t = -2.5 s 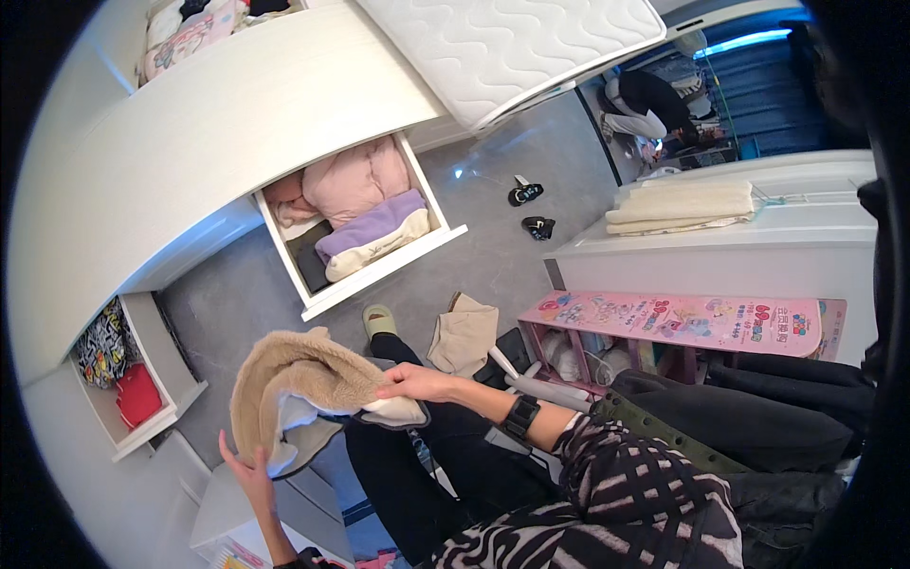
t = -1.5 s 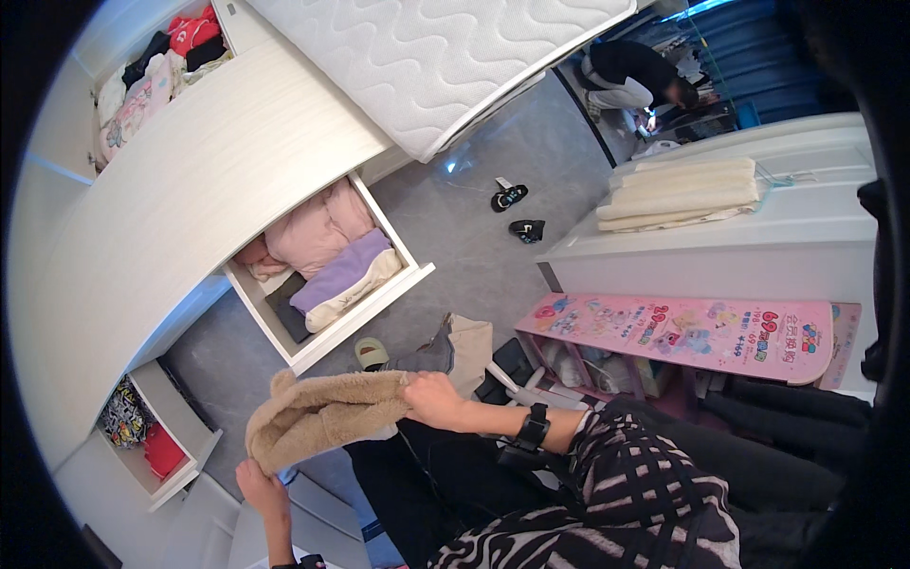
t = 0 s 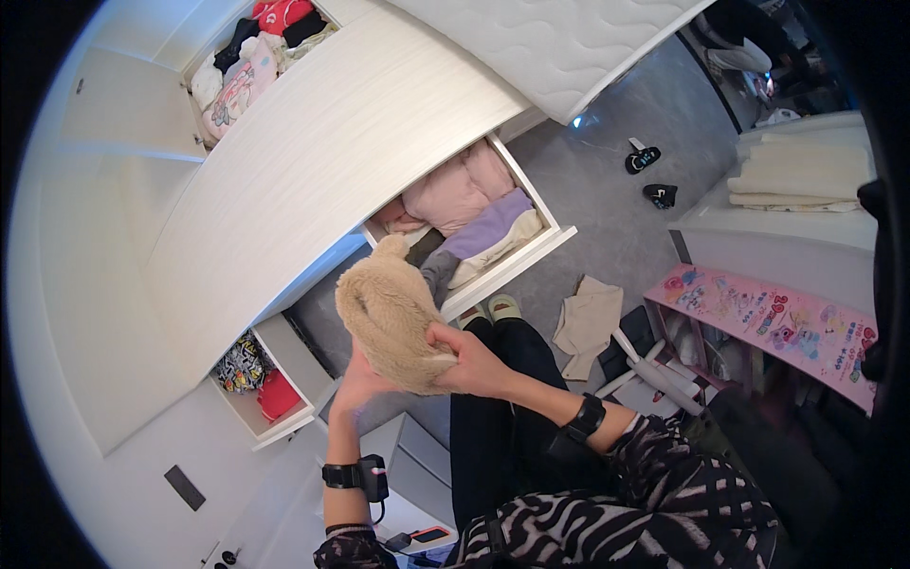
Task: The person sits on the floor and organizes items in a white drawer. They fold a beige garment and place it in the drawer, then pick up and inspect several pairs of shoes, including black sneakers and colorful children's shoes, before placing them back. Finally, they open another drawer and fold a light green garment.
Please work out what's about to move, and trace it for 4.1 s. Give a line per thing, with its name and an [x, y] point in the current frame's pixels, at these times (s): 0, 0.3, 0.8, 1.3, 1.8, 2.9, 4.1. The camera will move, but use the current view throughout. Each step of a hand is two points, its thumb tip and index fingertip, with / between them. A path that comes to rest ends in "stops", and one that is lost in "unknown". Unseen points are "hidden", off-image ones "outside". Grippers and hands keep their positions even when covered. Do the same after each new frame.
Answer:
gray vest with beige fleece lining: [392, 320] [395, 286] [420, 301] [451, 275] [467, 287] [486, 407] [442, 361]
left hand: [412, 388]/[378, 319] [415, 368]/[394, 309] [403, 323]/[395, 310] [446, 332]/[452, 308] [475, 397]/[455, 373] [455, 356]/[457, 321] [407, 382]/[405, 354]
right hand: [436, 378]/[433, 352] [432, 347]/[434, 332] [450, 356]/[456, 334] [454, 304]/[453, 297] [498, 285]/[464, 275] [532, 371]/[519, 339] [500, 361]/[482, 340]

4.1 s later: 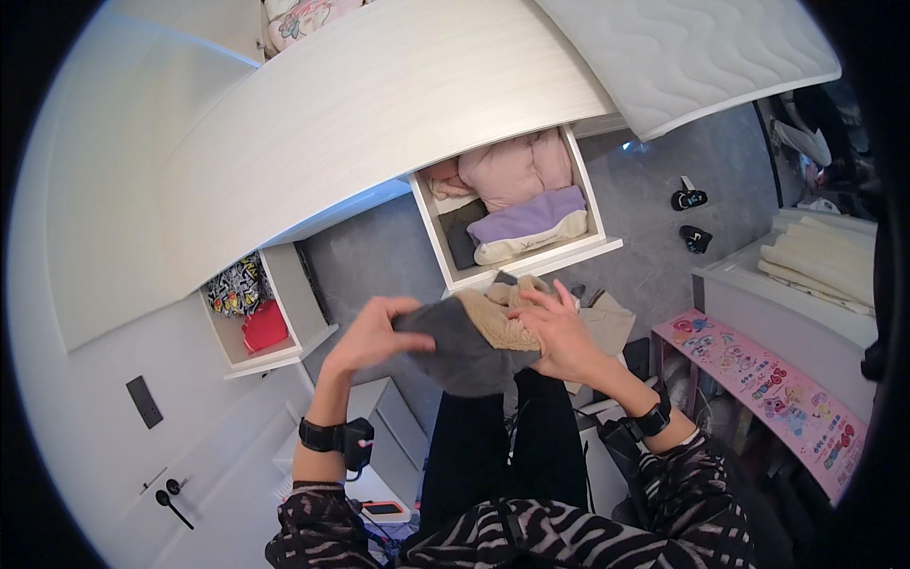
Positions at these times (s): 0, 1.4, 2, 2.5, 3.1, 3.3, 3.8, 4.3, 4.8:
gray vest with beige fleece lining: [473, 339] [543, 288] [509, 299] [449, 339] [338, 452] [323, 450] hidden hidden hidden
left hand: [432, 353]/[435, 322] [496, 285]/[482, 251] [452, 295]/[498, 292] [442, 366]/[444, 360] [335, 497]/[320, 504] [348, 423]/[327, 419] [389, 291]/[372, 269] [656, 222]/[643, 203] [686, 197]/[675, 188]
right hand: [530, 354]/[519, 328] [586, 324]/[598, 290] [573, 341]/[571, 319] [495, 370]/[499, 337] [494, 370]/[499, 350] [506, 359]/[510, 341] [593, 339]/[599, 328] [706, 299]/[702, 295] [726, 269]/[720, 268]

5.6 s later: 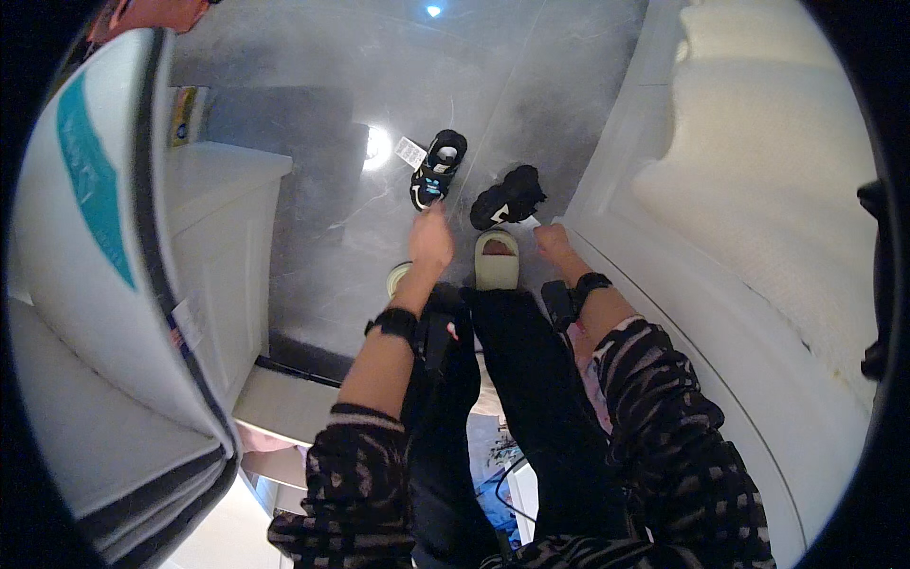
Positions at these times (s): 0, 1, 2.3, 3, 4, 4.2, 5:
black sneaker with teal accents: [438, 169] [356, 457] [289, 542] [239, 488] [233, 482] [232, 473] [306, 489]
black sneaker with teal accents: [508, 198] [480, 479] [270, 544] [218, 488] [211, 485] [210, 475] [297, 490]
white drawer of shoes: [272, 456] [272, 456] [272, 456] [272, 456] [293, 450] [305, 504] [305, 504]
white plastic bag: hidden hidden hidden hidden [285, 444] [285, 444] [315, 476]
left hand: [442, 222]/[441, 210] [414, 496]/[410, 485] [352, 545]/[352, 539] [296, 465]/[296, 457] [318, 452]/[316, 445] [329, 506]/[329, 499] [318, 500]/[306, 496]
right hand: [530, 248]/[536, 237] [459, 471]/[497, 460] [290, 548]/[287, 541] [230, 494]/[224, 486] [230, 494]/[220, 483] [228, 477]/[220, 474] [308, 495]/[307, 489]

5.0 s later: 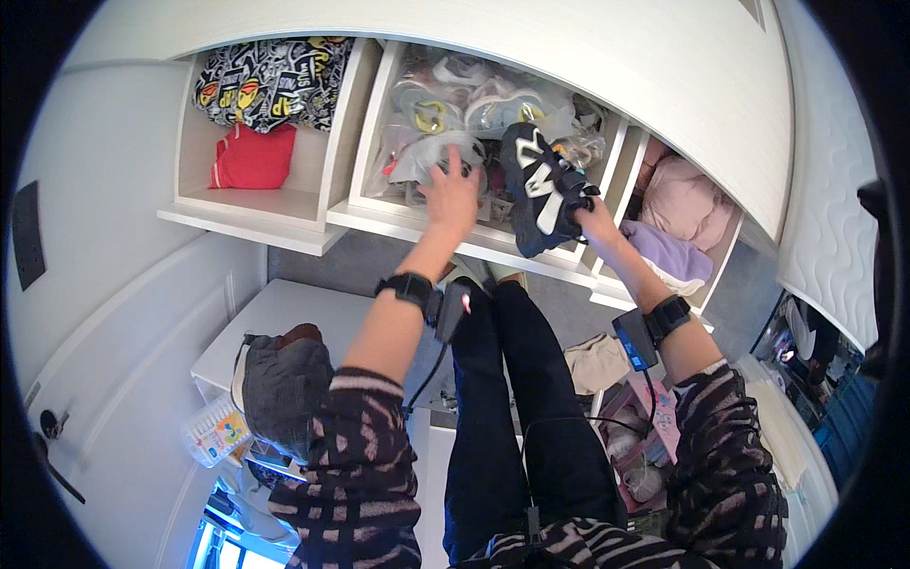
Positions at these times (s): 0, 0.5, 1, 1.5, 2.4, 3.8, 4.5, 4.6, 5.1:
black sneaker with teal accents: [540, 189] [577, 180] [640, 196] [664, 208] [679, 82] stops
black sneaker with teal accents: [577, 188] [536, 180] [598, 182] [701, 209] [716, 105] stops
white plastic bag: [434, 164] [412, 169] [429, 165] [425, 164] [431, 215] stops
clear plastic bag of children's shoes: [580, 135] [580, 135] [580, 135] [580, 135] [573, 137] [558, 198] [555, 211] [552, 213] [592, 187]
left hand: [472, 198]/[479, 169] [388, 178]/[392, 165] [439, 206]/[439, 153] [441, 192]/[460, 157] [477, 201]/[501, 171] [521, 159]/[516, 133] [512, 210]/[510, 210] [507, 207]/[505, 208] [532, 200]/[529, 178]
right hand: [570, 210]/[563, 203] [595, 181]/[596, 193] [657, 220]/[648, 212] [694, 255]/[695, 232] [549, 164]/[564, 154] [521, 302]/[520, 292] [565, 216]/[567, 209] [566, 210]/[574, 204] [597, 194]/[589, 205]

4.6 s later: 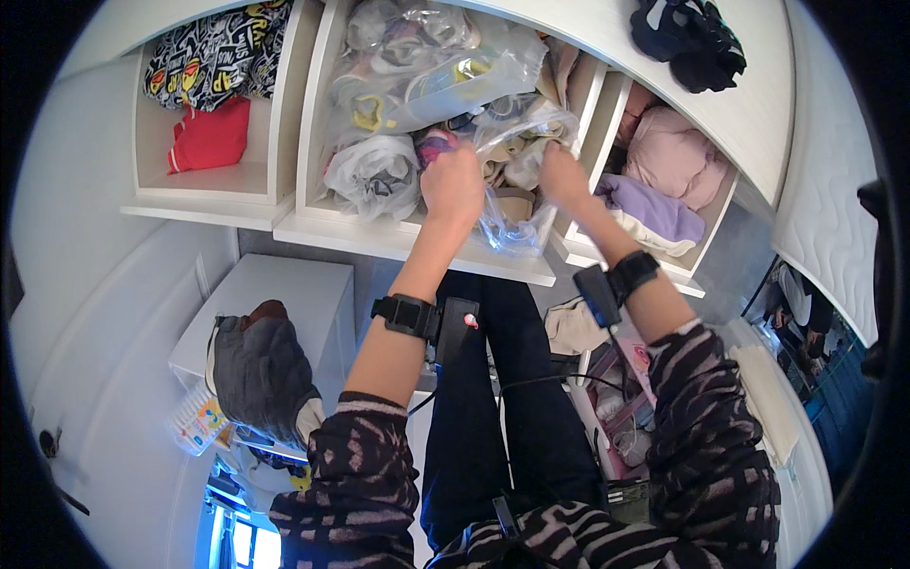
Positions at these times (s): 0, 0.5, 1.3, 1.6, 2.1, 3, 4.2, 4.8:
clear plastic bag of children's shoes: [518, 168] [554, 136] [554, 136] [554, 136] [554, 136] [554, 136] [530, 144] [537, 146]
cream mesh toddler shoe: [529, 162] [531, 164] [524, 217] [533, 218] [509, 225] [526, 244] [554, 176] [549, 149]
left hand: [466, 163]/[465, 163] [484, 155]/[484, 129] [500, 171]/[536, 171] [559, 234]/[553, 188] [444, 165]/[519, 168] [498, 212]/[504, 204] [499, 177]/[469, 175] [516, 185]/[510, 185]
right hand: [538, 164]/[547, 157] [566, 145]/[557, 159] [592, 196]/[587, 207] [604, 199]/[602, 209] [570, 235]/[560, 250] [599, 235]/[558, 247] [595, 198]/[590, 192] [567, 172]/[573, 160]

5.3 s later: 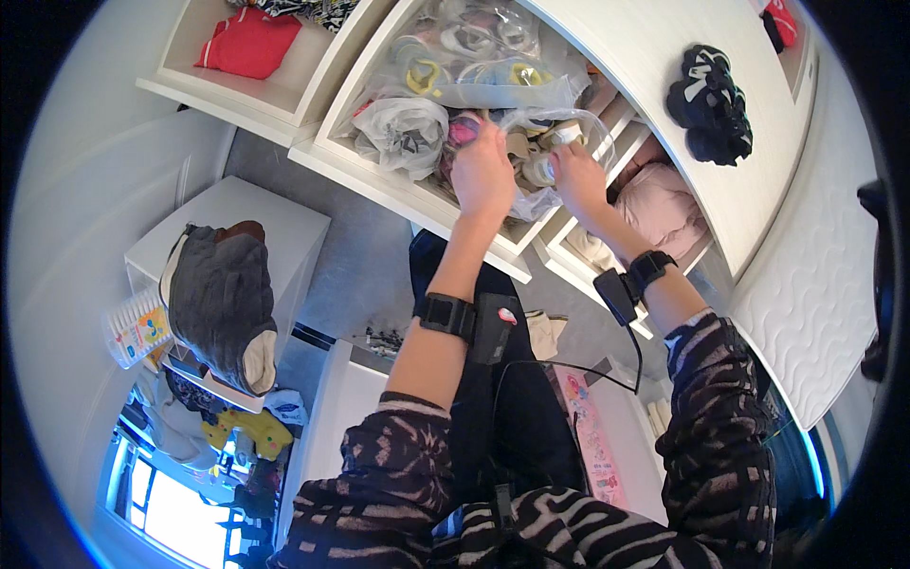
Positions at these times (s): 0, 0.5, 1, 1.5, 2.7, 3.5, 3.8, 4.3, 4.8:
clear plastic bag of children's shoes: [547, 159] [547, 163] [546, 160] [547, 157] [537, 161] [568, 133] stops
cream mesh toddler shoe: [549, 156] [604, 158] stops
navy and yellow toddler shoe: hidden [534, 128] [534, 128] [533, 130] [539, 138] [651, 175] [647, 212] [629, 213] [629, 204]
left hand: [503, 137]/[499, 144] [492, 123]/[494, 136] [497, 117]/[498, 133] [510, 132]/[506, 143] [486, 118]/[487, 133] [549, 174]/[553, 153] [559, 222]/[559, 169] [539, 204]/[555, 180] [547, 211]/[552, 171]
right hand: [553, 163]/[557, 153] [554, 161]/[541, 141] [555, 172]/[540, 148] [558, 172]/[546, 150] [539, 164]/[548, 174] [619, 200]/[598, 214] [589, 218]/[580, 221] [563, 224]/[554, 229] [566, 219]/[553, 226]

